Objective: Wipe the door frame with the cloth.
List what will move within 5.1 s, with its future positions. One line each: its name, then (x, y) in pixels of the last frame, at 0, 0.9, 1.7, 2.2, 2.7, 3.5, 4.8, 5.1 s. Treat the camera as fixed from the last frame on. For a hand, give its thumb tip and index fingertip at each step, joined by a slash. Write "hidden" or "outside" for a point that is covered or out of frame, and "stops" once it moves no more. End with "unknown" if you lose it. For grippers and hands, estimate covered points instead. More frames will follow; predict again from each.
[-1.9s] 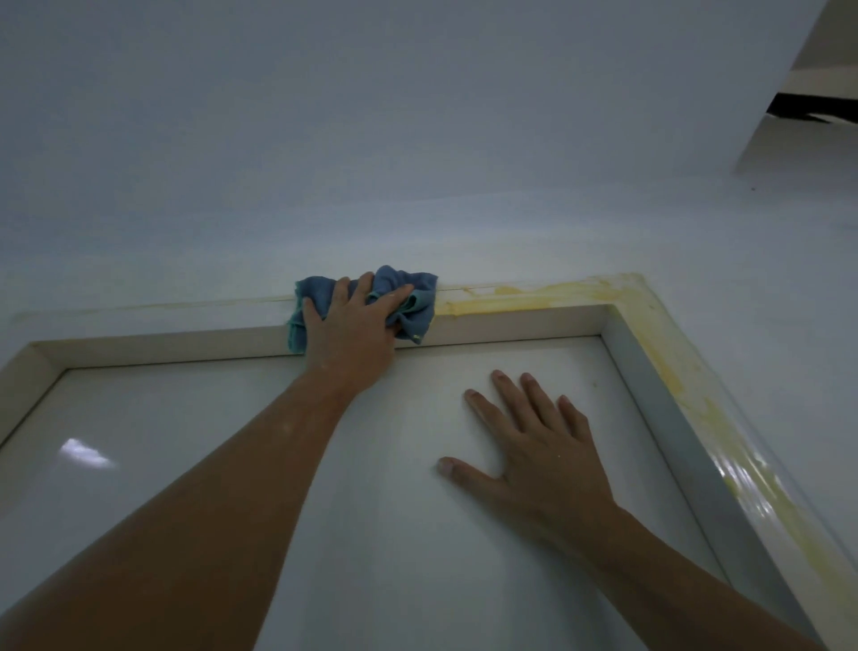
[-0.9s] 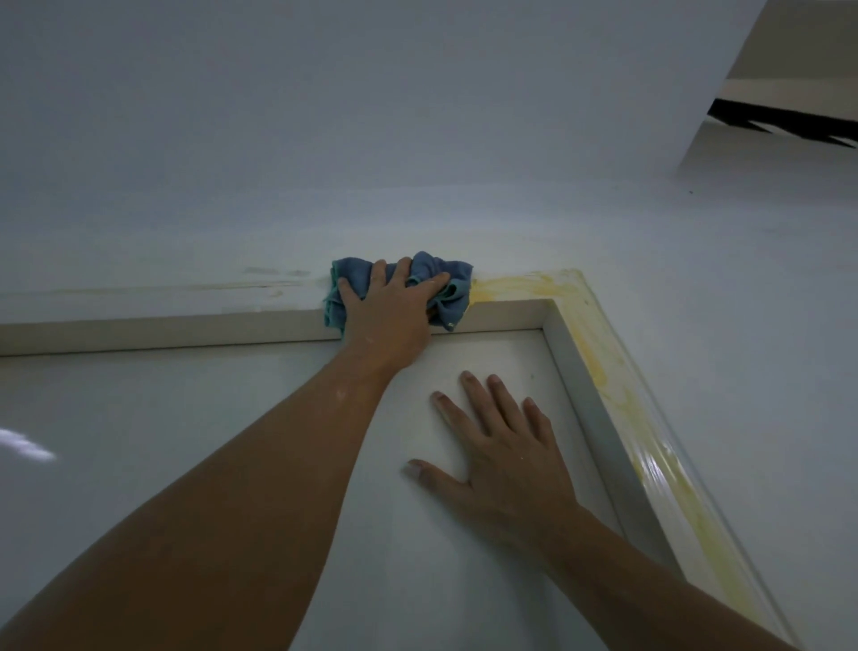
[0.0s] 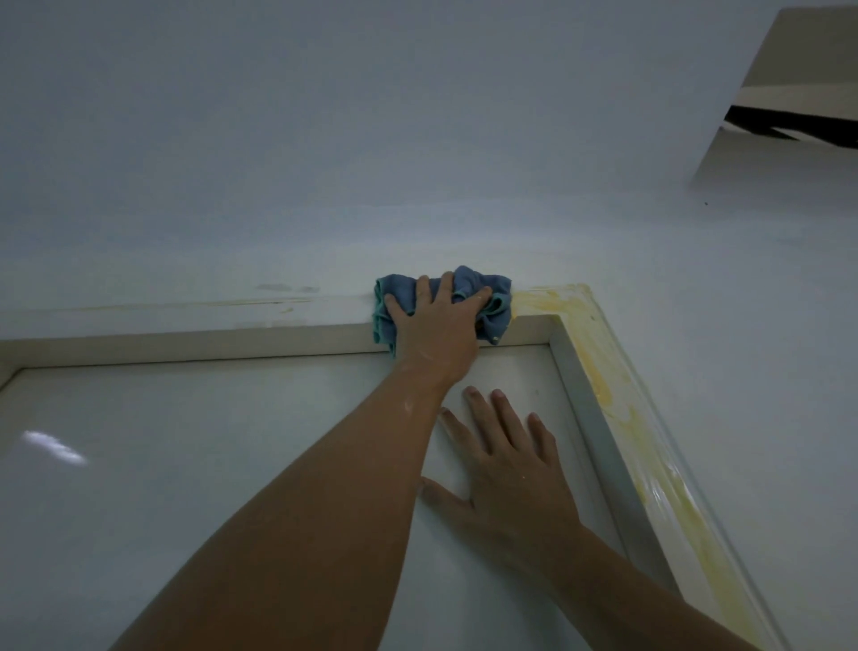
blue cloth with teal edging: (442, 301) (314, 309) (404, 305) (429, 303) (456, 303) (525, 297) (556, 303) (562, 308)
left hand: (468, 320)/(486, 279) (338, 325)/(360, 287) (429, 319)/(447, 280) (454, 317)/(472, 279) (482, 319)/(501, 279) (580, 278)/(544, 268) (564, 304)/(560, 294) (572, 319)/(573, 301)
right hand: (420, 475)/(444, 397) (420, 476)/(446, 397) (443, 479)/(456, 399) (456, 429)/(460, 386) (642, 346)/(629, 313) (665, 355)/(644, 316) (670, 345)/(671, 318) (670, 347)/(673, 316)

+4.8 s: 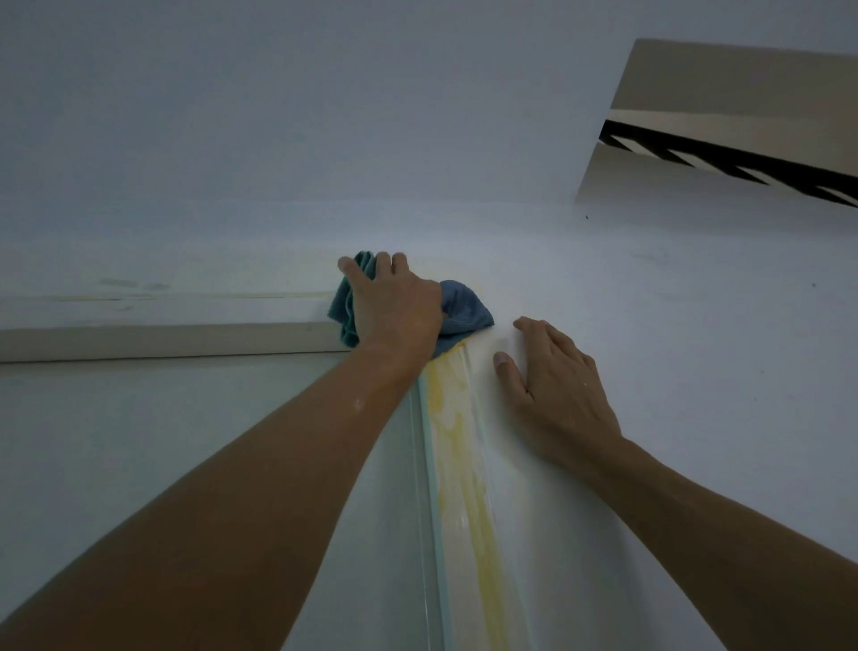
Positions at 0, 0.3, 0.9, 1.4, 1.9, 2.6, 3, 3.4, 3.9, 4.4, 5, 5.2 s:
blue cloth with teal edging: (413, 307) (420, 313) (423, 307) (428, 310) (441, 321) (442, 323) (451, 326) (449, 348) (444, 358) (460, 406) (440, 342) (438, 340)
left hand: (418, 308)/(420, 298) (428, 324)/(433, 306) (420, 315)/(436, 306) (459, 326)/(454, 283) (442, 300)/(439, 287) (450, 309)/(438, 264) (448, 303)/(431, 291) (477, 330)/(456, 293) (460, 336)/(458, 299) (510, 388)/(471, 332) (460, 330)/(457, 304) (467, 329)/(446, 292)
right hand: (501, 352)/(514, 325) (502, 353)/(515, 323) (506, 348)/(520, 319) (513, 342)/(526, 325) (513, 339)/(521, 320) (494, 345)/(505, 314) (499, 366)/(482, 344) (522, 350)/(514, 316) (515, 356)/(507, 331) (537, 365)/(522, 330) (536, 370)/(523, 337) (535, 373)/(524, 337)

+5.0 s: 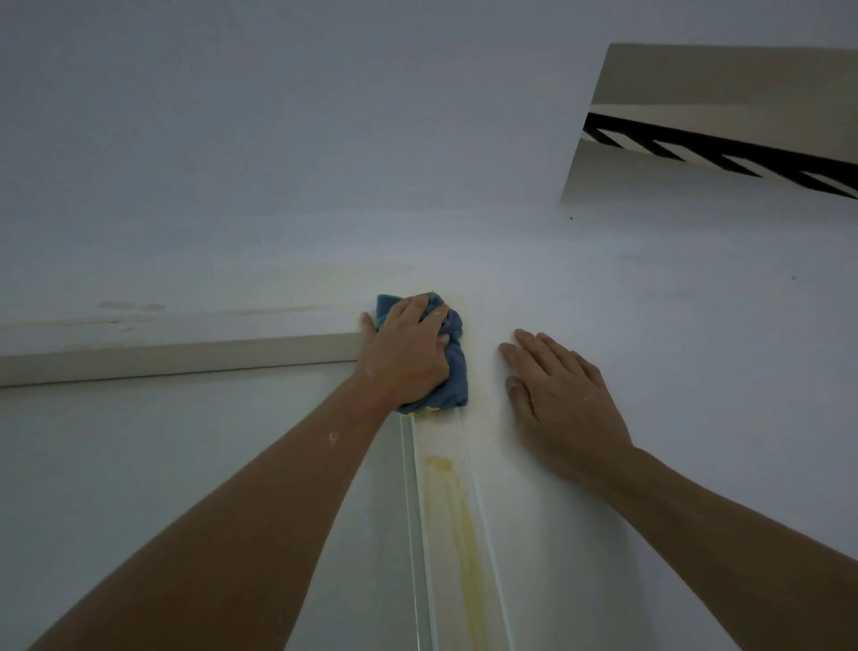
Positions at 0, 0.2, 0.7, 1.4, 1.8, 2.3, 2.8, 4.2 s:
blue cloth with teal edging: (426, 352) (424, 350) (428, 369) (437, 425) (445, 474) (464, 558) outside outside
left hand: (445, 340)/(442, 313) (451, 339)/(430, 303) (458, 372)/(439, 318) (472, 431)/(449, 374) (483, 485)/(455, 417) (504, 578)/(470, 485) outside/(483, 571) outside
right hand: (516, 378)/(506, 344) (516, 381)/(506, 345) (517, 390)/(505, 352) (517, 462)/(505, 406) (539, 505)/(521, 442) (565, 584)/(542, 502) outside/(562, 592) outside

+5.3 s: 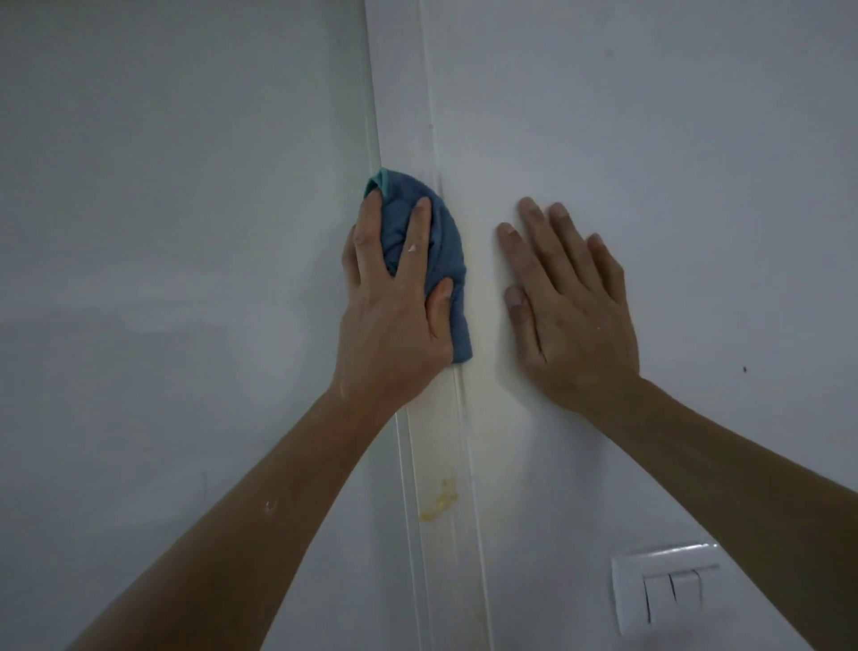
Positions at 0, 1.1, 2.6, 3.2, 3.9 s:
blue cloth with teal edging: (420, 259) (452, 547) (461, 612) (442, 447) outside
left hand: (441, 273)/(416, 203) (498, 570)/(443, 484) (501, 633)/(445, 554) (464, 462)/(417, 405) outside/(443, 641)
right hand: (521, 286)/(518, 225) (521, 391)/(524, 324) (512, 535)/(525, 463) (527, 535)/(531, 467) (521, 649)/(528, 574)

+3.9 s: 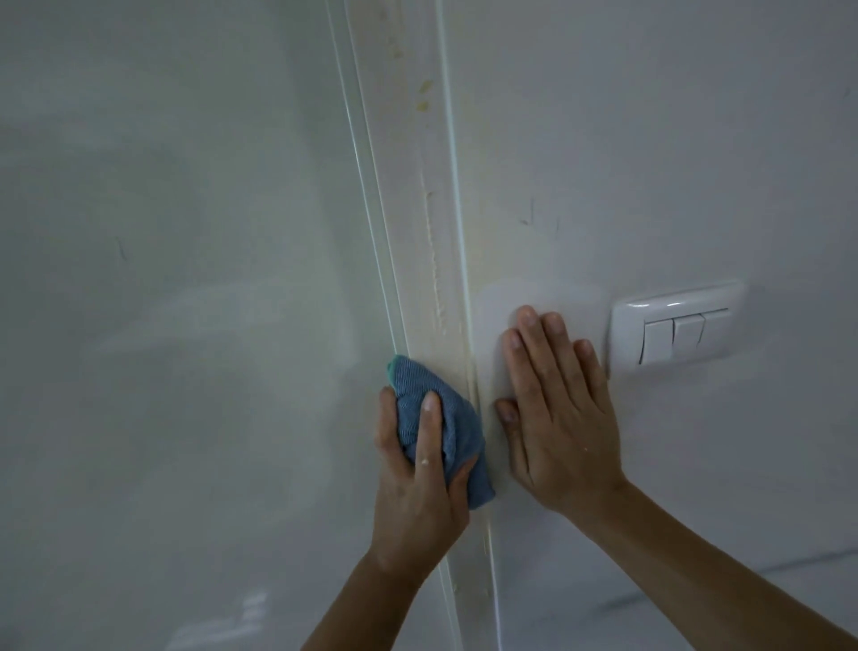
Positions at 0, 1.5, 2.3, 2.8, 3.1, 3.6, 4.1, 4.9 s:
blue cloth with teal edging: (440, 428) (451, 495) (461, 544) (461, 535) (459, 533) (423, 263) (419, 127) outside
left hand: (472, 442)/(427, 385) (480, 508)/(435, 454) (479, 547)/(450, 506) (481, 532)/(450, 497) (475, 536)/(450, 506) (436, 258)/(413, 203) (442, 119)/outside outside
right hand: (506, 390)/(519, 323) (513, 384)/(529, 316) (509, 477)/(511, 422) (504, 494)/(512, 443) (510, 533)/(513, 485) (508, 250)/(509, 181) (526, 85)/outside outside

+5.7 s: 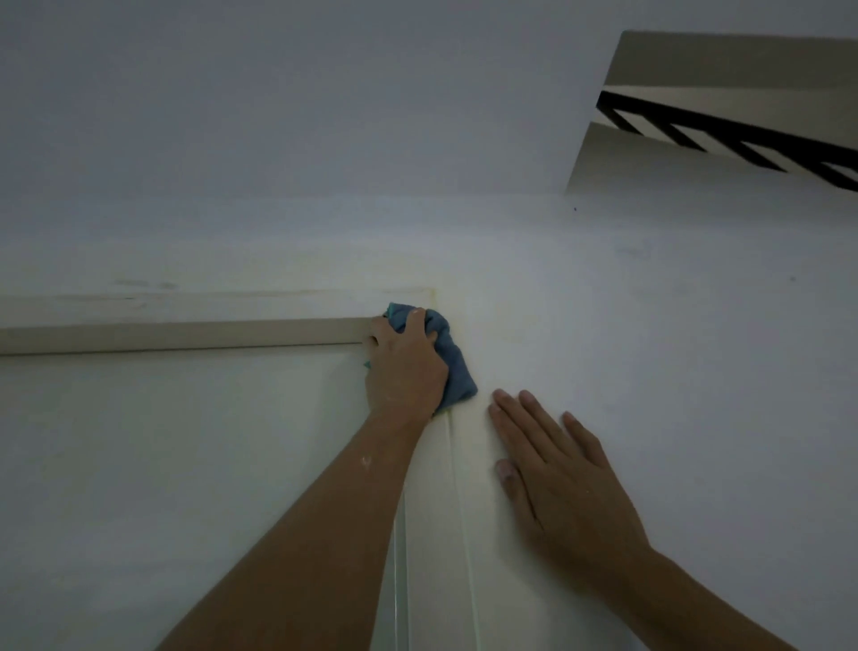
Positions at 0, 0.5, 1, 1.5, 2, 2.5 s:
blue cloth with teal edging: (428, 354) (444, 575) outside hidden hidden hidden
left hand: (421, 340)/(417, 312) (457, 548)/(432, 488) outside unknown
right hand: (505, 460)/(498, 410) outside/(547, 598) outside unknown

